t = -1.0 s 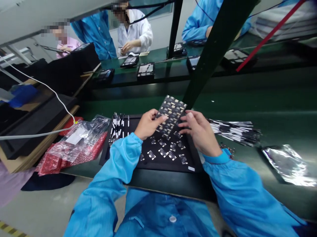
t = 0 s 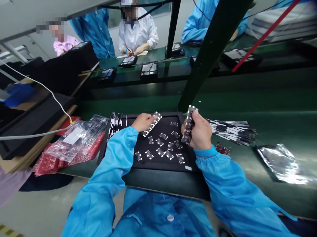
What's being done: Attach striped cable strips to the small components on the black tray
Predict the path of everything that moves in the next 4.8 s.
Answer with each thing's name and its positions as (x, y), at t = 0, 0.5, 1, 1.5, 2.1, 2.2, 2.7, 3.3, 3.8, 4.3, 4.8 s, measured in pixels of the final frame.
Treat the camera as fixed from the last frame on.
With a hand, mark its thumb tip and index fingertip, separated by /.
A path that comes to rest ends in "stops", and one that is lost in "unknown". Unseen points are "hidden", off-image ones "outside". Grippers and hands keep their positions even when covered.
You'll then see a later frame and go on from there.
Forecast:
dark circuit board strip: (189, 124) (175, 124) (167, 120) (160, 116) (158, 114) stops
small circuit board: (139, 156) (139, 156) (139, 156) (139, 156) (139, 156) (139, 156) (138, 154) (138, 155) (161, 130) (167, 131) (168, 134)
left hand: (159, 116)/(150, 125) (155, 120)/(154, 125) (163, 125)/(160, 125) (150, 116)/(150, 117) (152, 112)/(152, 107) (152, 112)/(152, 108) (138, 155)/(140, 147) (140, 159)/(139, 154) (165, 130)/(160, 129) (170, 132)/(166, 130) (172, 136)/(171, 133)
right hand: (195, 109)/(188, 119) (183, 114)/(177, 119) (175, 119)/(171, 119) (178, 117)/(179, 115) (194, 115)/(194, 113) (210, 114)/(211, 110) (198, 133)/(195, 132) (200, 132)/(199, 133) (212, 123)/(207, 123) (175, 134)/(174, 132) (175, 135)/(173, 134)

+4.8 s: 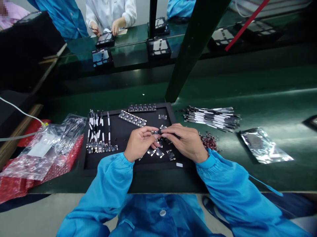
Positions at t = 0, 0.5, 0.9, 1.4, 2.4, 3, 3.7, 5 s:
small circuit board: (156, 134) (158, 135) (157, 135) (158, 135) (158, 134) (160, 134) (162, 139) (154, 132)
left hand: (161, 136)/(159, 131) (160, 136)/(160, 132) (163, 136)/(159, 132) (162, 136)/(160, 133) (159, 134)/(160, 134) (160, 136)/(158, 134) (160, 138)/(165, 141) (153, 133)/(156, 129)
right hand: (164, 135)/(161, 134) (166, 132)/(160, 127) (166, 132)/(161, 126) (165, 133)/(160, 129) (165, 136)/(160, 135) (166, 134)/(164, 134) (165, 138)/(164, 140) (200, 123)/(199, 125)

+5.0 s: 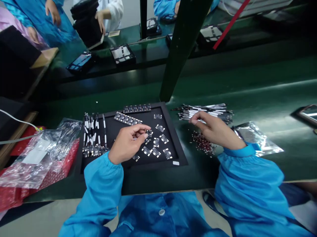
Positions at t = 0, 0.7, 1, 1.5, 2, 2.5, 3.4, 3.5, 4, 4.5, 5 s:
small circuit board: (149, 133) (160, 140) (157, 141) (149, 138) (154, 139) (155, 141) (155, 140) (155, 141) (156, 142) stops
black and white striped cable: hidden (161, 135) (154, 130) (144, 123) (149, 119) (152, 123) stops
left hand: (148, 134)/(151, 130) (153, 141)/(164, 134) (157, 137)/(153, 131) (152, 133)/(144, 124) (155, 139)/(158, 141) (158, 140)/(156, 143) (159, 138)/(150, 128) (158, 138)/(150, 127) (159, 139)/(152, 127) (159, 140)/(153, 126) (159, 142)/(153, 126)
right hand: (194, 121)/(193, 123) (161, 142)/(158, 143) (163, 140)/(163, 144) (163, 136)/(158, 132) (161, 140)/(159, 129) (160, 143)/(155, 137) (161, 140)/(161, 143) (161, 141)/(161, 143) (160, 141)/(161, 144) (160, 141)/(161, 144) (159, 144)/(159, 144)

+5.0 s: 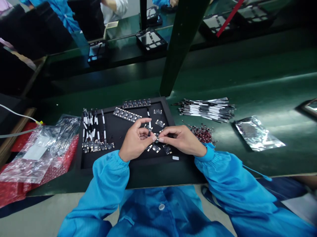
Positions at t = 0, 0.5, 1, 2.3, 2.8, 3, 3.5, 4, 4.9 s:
small circuit board: (156, 138) (156, 137) (112, 144) (106, 147) stops
black and white striped cable: (149, 119) (150, 118) (106, 126) (100, 127) stops
small circuit board: hidden hidden (132, 138) (130, 132) (148, 127) (148, 127) (146, 127) (148, 129) (148, 130)
black and white striped cable: hidden hidden hidden hidden hidden (201, 105) (206, 103) (189, 122) hidden
left hand: (158, 137)/(151, 121) (158, 137)/(151, 124) (117, 140)/(116, 131) (134, 134)/(133, 132) (150, 128)/(148, 125) (151, 126)/(147, 122) (151, 129)/(146, 121) (153, 132)/(149, 125) (151, 128)/(148, 127)
right hand: (158, 139)/(158, 139) (158, 139)/(159, 140) (159, 136)/(157, 131) (187, 112)/(186, 112) (191, 108)/(187, 111) (194, 106)/(190, 107) (195, 104)/(191, 105) (176, 121)/(172, 117) (162, 130)/(159, 131)

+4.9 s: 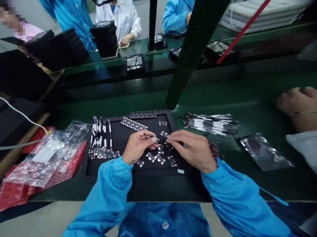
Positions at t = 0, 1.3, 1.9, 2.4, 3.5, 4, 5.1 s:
small circuit board: (156, 140) (155, 137) (158, 139) (159, 140) (159, 142) (161, 140) (163, 144)
left hand: (159, 139)/(156, 137) (158, 136)/(152, 131) (161, 141)/(159, 136) (163, 142)/(161, 139) (162, 142)/(161, 142) (163, 142)/(162, 138) (164, 145)/(168, 146)
right hand: (170, 141)/(167, 141) (166, 138)/(163, 138) (165, 140)/(165, 133) (166, 140)/(165, 133) (165, 142)/(163, 135) (167, 141)/(164, 136) (167, 144)/(167, 148)

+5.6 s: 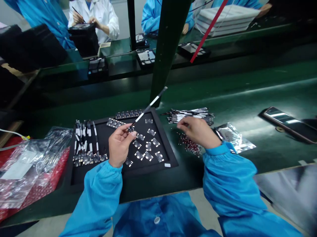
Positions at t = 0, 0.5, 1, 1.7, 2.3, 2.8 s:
small circuit board: (130, 130) (140, 137) (145, 146) (147, 143) stops
black and white striped cable: (150, 106) (131, 124) (138, 128) (145, 125) (142, 123) (141, 124)
left hand: (136, 132)/(130, 124) (139, 134)/(132, 133) (142, 143)/(148, 144) (148, 141)/(148, 145) (146, 139)/(143, 131) (148, 139)/(142, 132)
right hand: (180, 126)/(179, 128) (180, 131)/(176, 133) (164, 139)/(164, 138) (152, 144)/(152, 144) stops

